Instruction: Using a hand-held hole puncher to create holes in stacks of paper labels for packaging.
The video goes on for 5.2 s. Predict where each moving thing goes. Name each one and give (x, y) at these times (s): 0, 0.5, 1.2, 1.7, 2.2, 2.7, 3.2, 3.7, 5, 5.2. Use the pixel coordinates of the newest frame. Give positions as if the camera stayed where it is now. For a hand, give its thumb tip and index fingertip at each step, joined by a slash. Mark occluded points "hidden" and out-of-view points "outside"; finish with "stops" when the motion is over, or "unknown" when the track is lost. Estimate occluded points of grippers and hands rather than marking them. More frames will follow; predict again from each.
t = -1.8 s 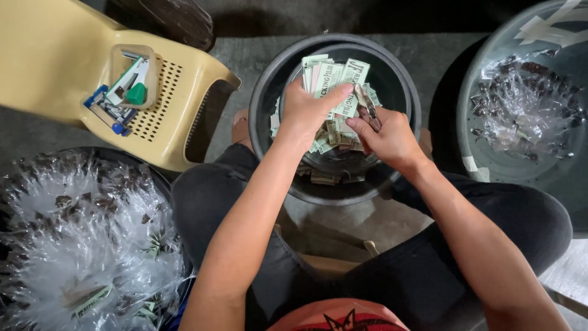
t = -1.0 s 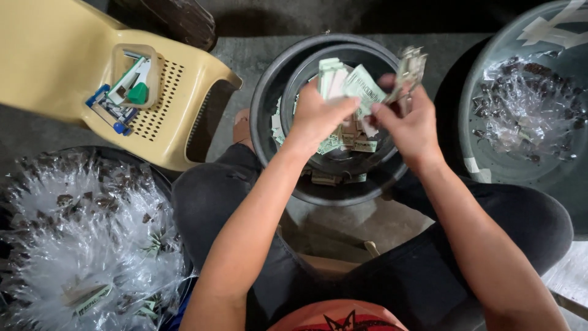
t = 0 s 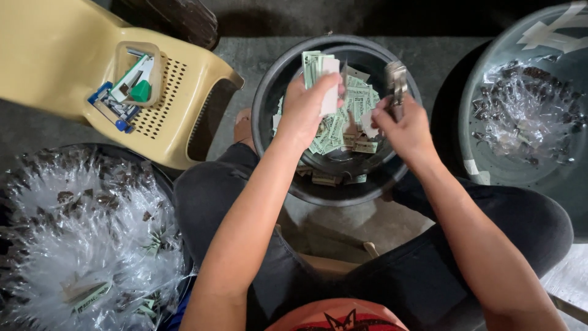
metal hand-held hole puncher: (397, 87) (398, 84) (408, 82) (412, 82) (415, 81) (390, 100) (402, 83) (371, 108) (372, 110) (368, 114)
stack of pale green paper labels: (322, 77) (353, 85) (334, 76) (349, 84) (349, 83) (344, 80) (324, 74) (324, 75) (326, 72) (330, 74)
left hand: (343, 76)/(334, 74) (380, 94)/(374, 95) (351, 74)/(346, 78) (366, 91)/(356, 87) (360, 87)/(347, 79) (356, 95)/(340, 85) (349, 90)/(333, 74) (352, 88)/(333, 75) (343, 79)/(340, 71) (347, 83)/(343, 78)
right hand: (375, 110)/(378, 107) (356, 116)/(376, 96) (370, 101)/(379, 102) (375, 95)/(382, 94) (371, 102)/(383, 94) (367, 135)/(376, 119) (375, 104)/(378, 107) (349, 121)/(365, 141) (357, 127)/(366, 130) (354, 128)/(381, 138)

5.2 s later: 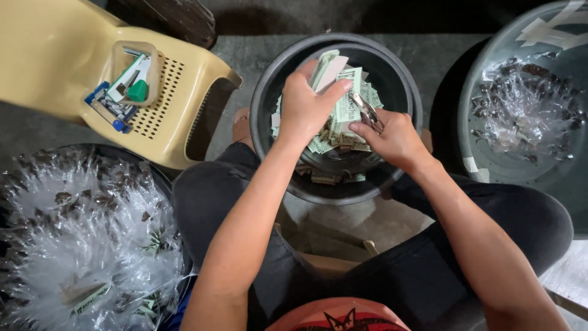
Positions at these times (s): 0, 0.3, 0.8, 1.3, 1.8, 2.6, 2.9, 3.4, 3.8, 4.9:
metal hand-held hole puncher: (367, 112) (382, 96) (412, 76) (431, 72) (415, 75) (405, 84) (376, 101) (379, 98) (416, 80) (378, 101)
stack of pale green paper labels: (329, 73) (321, 69) (360, 101) (359, 101) (356, 106) (353, 88) (333, 74) (336, 77) (353, 92) (324, 71)
left hand: (346, 81)/(342, 77) (343, 74)/(337, 64) (373, 116)/(367, 103) (369, 110)/(358, 99) (360, 116)/(356, 104) (367, 94)/(356, 89) (347, 80)/(337, 73) (351, 83)/(341, 82) (360, 109)/(355, 100) (348, 70)/(334, 73)
right hand: (353, 126)/(381, 136) (367, 118)/(376, 119) (381, 95)/(386, 98) (386, 103)/(394, 84) (375, 107)/(389, 85) (365, 108)/(374, 103) (355, 115)/(361, 123) (357, 117)/(367, 125) (379, 98)/(394, 79) (361, 123)/(368, 118)

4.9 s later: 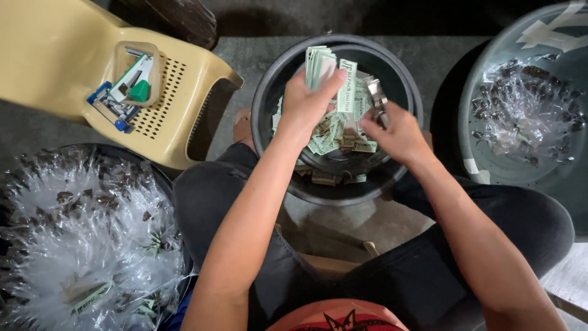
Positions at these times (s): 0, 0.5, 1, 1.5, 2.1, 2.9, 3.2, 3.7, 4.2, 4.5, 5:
metal hand-held hole puncher: (378, 102) (372, 101) (403, 84) (417, 79) (404, 85) (377, 119) (398, 89) (402, 84) (372, 102) (371, 107) (386, 95)
stack of pale green paper labels: (324, 72) (342, 88) (346, 83) (342, 83) (359, 88) (358, 126) (351, 98) (350, 98) (333, 80) (336, 81) (322, 79)
left hand: (348, 71)/(334, 74) (352, 92)/(350, 88) (376, 93)/(367, 94) (353, 78)/(356, 81) (359, 87)/(343, 87) (360, 140)/(354, 123) (380, 106)/(370, 79) (364, 94)/(371, 94) (345, 87)/(322, 81) (351, 85)/(330, 82) (337, 75)/(337, 77)
right hand: (361, 124)/(368, 119) (341, 127)/(365, 107) (357, 120)/(370, 95) (384, 102)/(383, 98) (373, 108)/(375, 106) (356, 134)/(362, 110) (358, 112)/(362, 106) (371, 104)/(382, 95) (354, 116)/(357, 123) (355, 121)/(366, 136) (363, 115)/(376, 122)

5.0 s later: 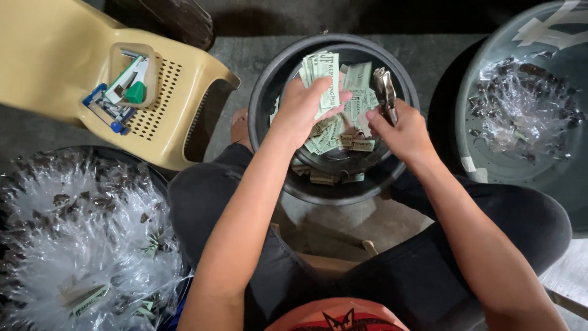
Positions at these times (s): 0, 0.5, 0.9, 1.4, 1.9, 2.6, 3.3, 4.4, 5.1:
metal hand-held hole puncher: (386, 95) (368, 110) (378, 100) (369, 108) (373, 102) (370, 110) (370, 103) (381, 98) (368, 110)
stack of pale green paper labels: (322, 79) (335, 82) (326, 78) (332, 80) (329, 78) (335, 82) (330, 80) (319, 81) (333, 84)
left hand: (336, 75)/(336, 77) (348, 88)/(331, 84) (330, 81)/(319, 84) (345, 87)/(330, 80) (346, 78)/(320, 85) (349, 98)/(332, 89) (344, 83)/(328, 81) (342, 72)/(334, 83) (347, 90)/(331, 93)
right hand: (362, 115)/(376, 122) (352, 124)/(362, 134) (357, 119)/(371, 125) (350, 124)/(358, 126) (353, 120)/(364, 128) (350, 122)/(363, 140) (354, 116)/(358, 121) (358, 113)/(370, 124) (350, 122)/(364, 140)

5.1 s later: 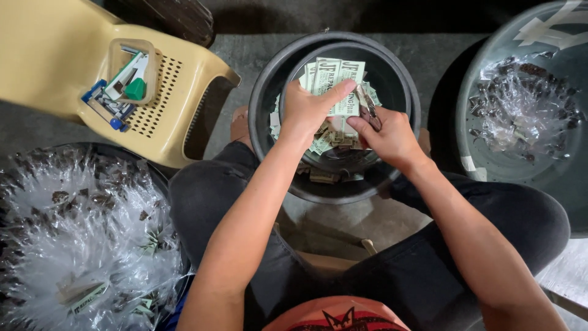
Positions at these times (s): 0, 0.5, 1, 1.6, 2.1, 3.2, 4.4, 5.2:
metal hand-held hole puncher: (367, 108) (379, 97) (364, 112) (372, 102) (364, 111) (364, 108) (361, 111) (396, 85)
stack of pale green paper labels: (333, 82) (326, 80) (330, 81) (324, 77) (333, 82) (335, 83) (334, 83) (344, 93)
left hand: (347, 88)/(331, 91) (331, 81)/(323, 87) (346, 80)/(332, 76) (334, 69)/(323, 66) (346, 82)/(329, 81) (349, 81)/(338, 87) (346, 79)/(332, 87) (355, 107)/(343, 95)
right hand: (350, 120)/(364, 138) (355, 114)/(368, 122) (345, 123)/(358, 142) (351, 115)/(363, 129) (346, 121)/(360, 140) (349, 119)/(363, 139) (344, 123)/(359, 138) (369, 102)/(375, 86)

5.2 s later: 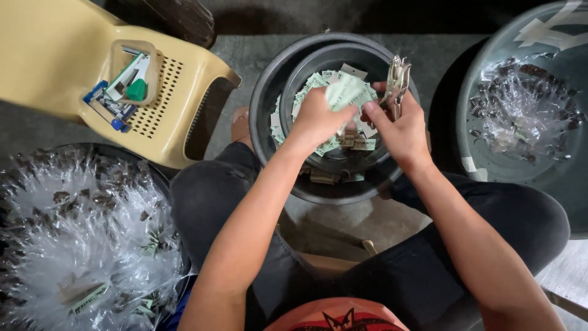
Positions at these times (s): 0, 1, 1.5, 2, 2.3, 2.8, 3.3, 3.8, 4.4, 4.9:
metal hand-held hole puncher: (396, 86) (368, 111) (399, 86) (385, 95) (362, 115) (392, 90) (373, 103) (365, 111) (332, 96) (92, 279)
stack of pale green paper labels: (345, 94) (332, 84) (351, 105) (335, 85) (332, 92) (324, 78) (345, 92) (346, 95) hidden hidden
left hand: (355, 109)/(344, 96) (349, 88)/(337, 90) (353, 111)/(348, 99) (352, 79)/(340, 75) (340, 78)/(341, 80) (331, 83)/(324, 77) (345, 76)/(341, 75) (348, 78)/(345, 78) (333, 122)/(316, 107) (39, 286)/(27, 289)
right hand: (369, 104)/(376, 88) (356, 125)/(374, 136) (373, 103)/(383, 78) (362, 108)/(366, 116) (349, 129)/(362, 140) (371, 110)/(375, 115) (356, 116)/(363, 125) (353, 125)/(370, 137) (328, 112)/(328, 110) (93, 245)/(98, 279)

